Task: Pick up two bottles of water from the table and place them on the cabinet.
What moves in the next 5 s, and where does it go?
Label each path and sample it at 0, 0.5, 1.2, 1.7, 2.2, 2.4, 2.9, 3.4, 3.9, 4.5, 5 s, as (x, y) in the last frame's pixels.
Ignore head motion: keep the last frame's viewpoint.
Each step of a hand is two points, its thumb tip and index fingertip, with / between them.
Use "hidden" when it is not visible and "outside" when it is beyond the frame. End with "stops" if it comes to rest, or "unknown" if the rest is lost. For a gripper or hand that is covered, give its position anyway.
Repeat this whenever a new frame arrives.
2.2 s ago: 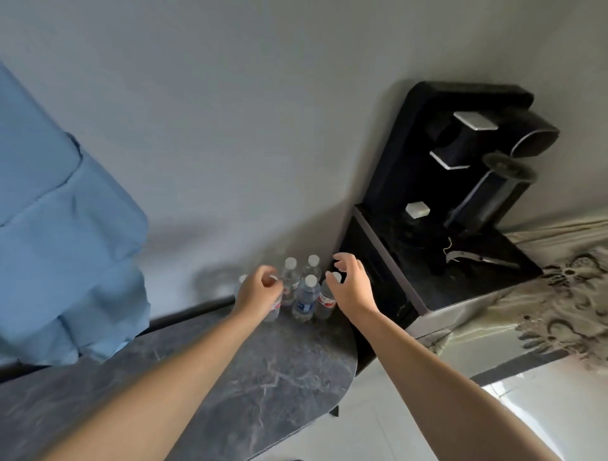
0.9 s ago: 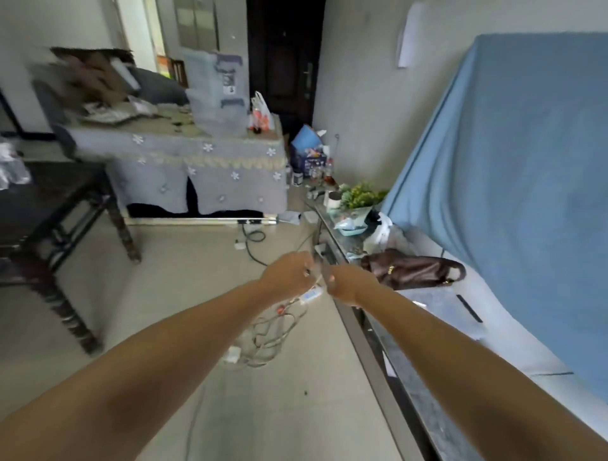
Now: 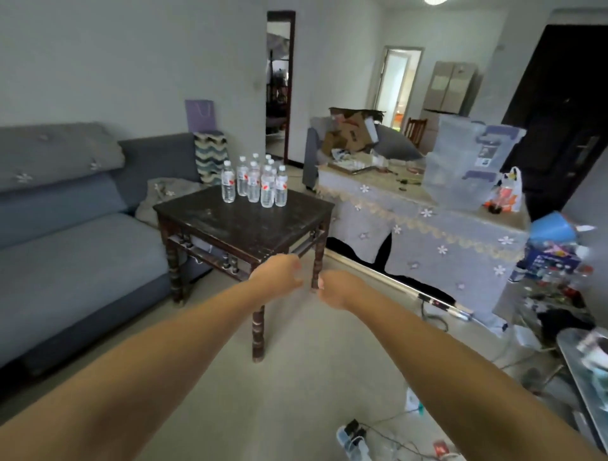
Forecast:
clear water bottle with red label: (228, 183) (228, 183) (228, 183) (228, 183) (228, 183) (229, 181) (235, 181) (236, 188) (273, 190) (310, 212) (323, 335)
clear water bottle with red label: (254, 183) (254, 183) (254, 183) (254, 183) (254, 183) (255, 181) (253, 182) (259, 190) (290, 197) (309, 230) (297, 389)
left hand: (300, 278)/(297, 268) (225, 241)/(224, 236) (202, 208)/(202, 207) (226, 186)/(225, 186) (232, 186)/(221, 186) (236, 184)/(224, 182) (238, 185)/(231, 182) (242, 186)/(239, 188) (277, 192)/(276, 189) (307, 216)/(321, 214) (312, 348)/(341, 347)
right hand: (321, 289)/(322, 289) (249, 247)/(251, 248) (227, 210)/(233, 210) (243, 192)/(246, 193) (244, 188)/(255, 186) (245, 185)/(263, 182) (246, 183)/(256, 181) (252, 188)/(262, 189) (283, 194)/(294, 196) (308, 227)/(316, 229) (305, 369)/(316, 398)

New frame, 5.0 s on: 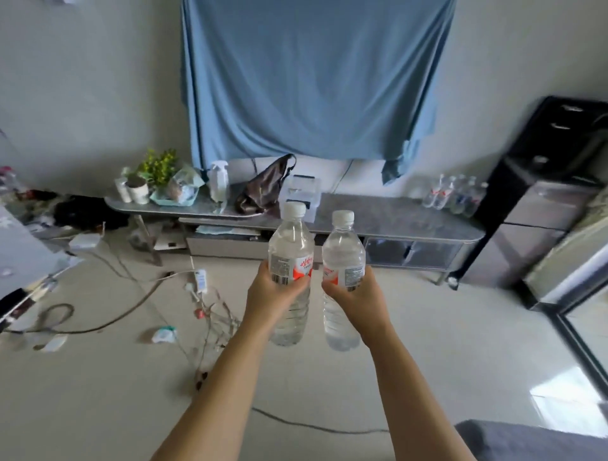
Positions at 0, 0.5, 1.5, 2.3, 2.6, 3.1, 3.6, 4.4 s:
clear water bottle with red label: (290, 274) (402, 223) (472, 170) (471, 156) (465, 161) (441, 191) (441, 198) (452, 178)
clear water bottle with red label: (343, 279) (445, 239) (509, 173) (496, 158) (488, 162) (460, 193) (455, 198) (463, 178)
left hand: (311, 274)/(292, 260) (420, 229)/(406, 215) (486, 170)/(472, 169) (480, 157)/(469, 156) (475, 161)/(462, 160) (449, 194)/(440, 192) (448, 201)/(438, 197) (456, 178)/(446, 174)
right hand: (323, 283)/(339, 267) (429, 235)/(440, 234) (496, 170)/(506, 173) (486, 158)/(496, 158) (479, 161)/(486, 165) (453, 194)/(460, 192) (447, 199)/(456, 200) (465, 176)/(470, 177)

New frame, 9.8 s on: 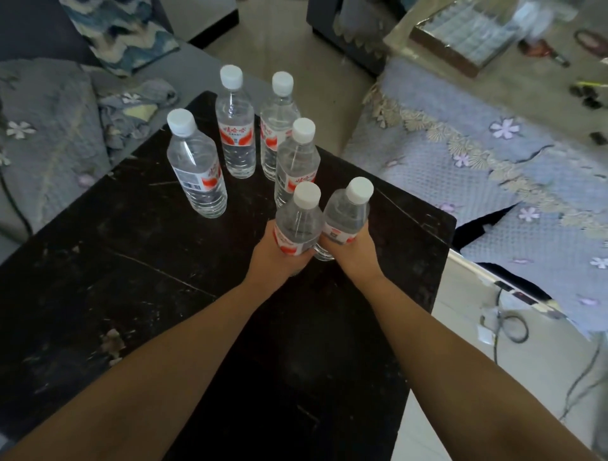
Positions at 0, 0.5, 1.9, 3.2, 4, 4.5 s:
clear water bottle with red label: (297, 223) (292, 266) hidden hidden hidden hidden
clear water bottle with red label: (343, 219) (352, 277) hidden hidden hidden hidden
left hand: (315, 251)/(284, 221) (311, 283)/(284, 253) unknown
right hand: (314, 233)/(343, 210) (330, 288)/(355, 263) unknown

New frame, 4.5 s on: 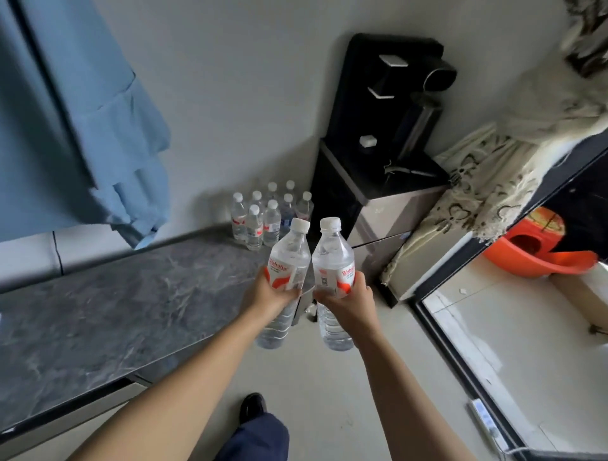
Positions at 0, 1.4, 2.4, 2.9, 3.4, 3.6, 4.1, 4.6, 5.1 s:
clear water bottle with red label: (284, 282) (295, 227) (294, 218) (294, 218) hidden hidden hidden hidden hidden
clear water bottle with red label: (333, 283) (314, 223) (311, 213) (311, 213) hidden hidden hidden hidden hidden
left hand: (304, 285)/(283, 274) (302, 238)/(290, 227) (267, 243)/(258, 241) (132, 266)/(122, 263) outside outside unknown
right hand: (314, 294)/(337, 278) (303, 236)/(314, 229) (285, 242)/(286, 238) (165, 245)/(160, 251) outside outside unknown

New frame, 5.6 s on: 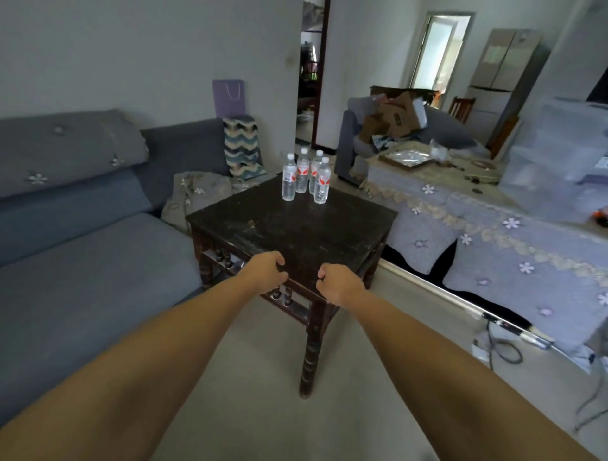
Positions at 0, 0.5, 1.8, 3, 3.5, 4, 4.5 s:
clear water bottle with red label: (289, 178) (289, 178) (289, 176) (319, 196) (365, 215) (414, 273) outside
clear water bottle with red label: (322, 182) (322, 182) (322, 177) (345, 196) (391, 222) (433, 302) outside
left hand: (286, 272)/(281, 262) (283, 220)/(280, 217) (300, 183)/(281, 178) (327, 199)/(319, 197) (373, 222)/(371, 218) (415, 287)/(424, 283) outside
right hand: (320, 279)/(321, 279) (304, 223)/(305, 225) (315, 186)/(333, 184) (337, 200)/(349, 200) (382, 222)/(399, 230) (428, 295)/(453, 319) outside

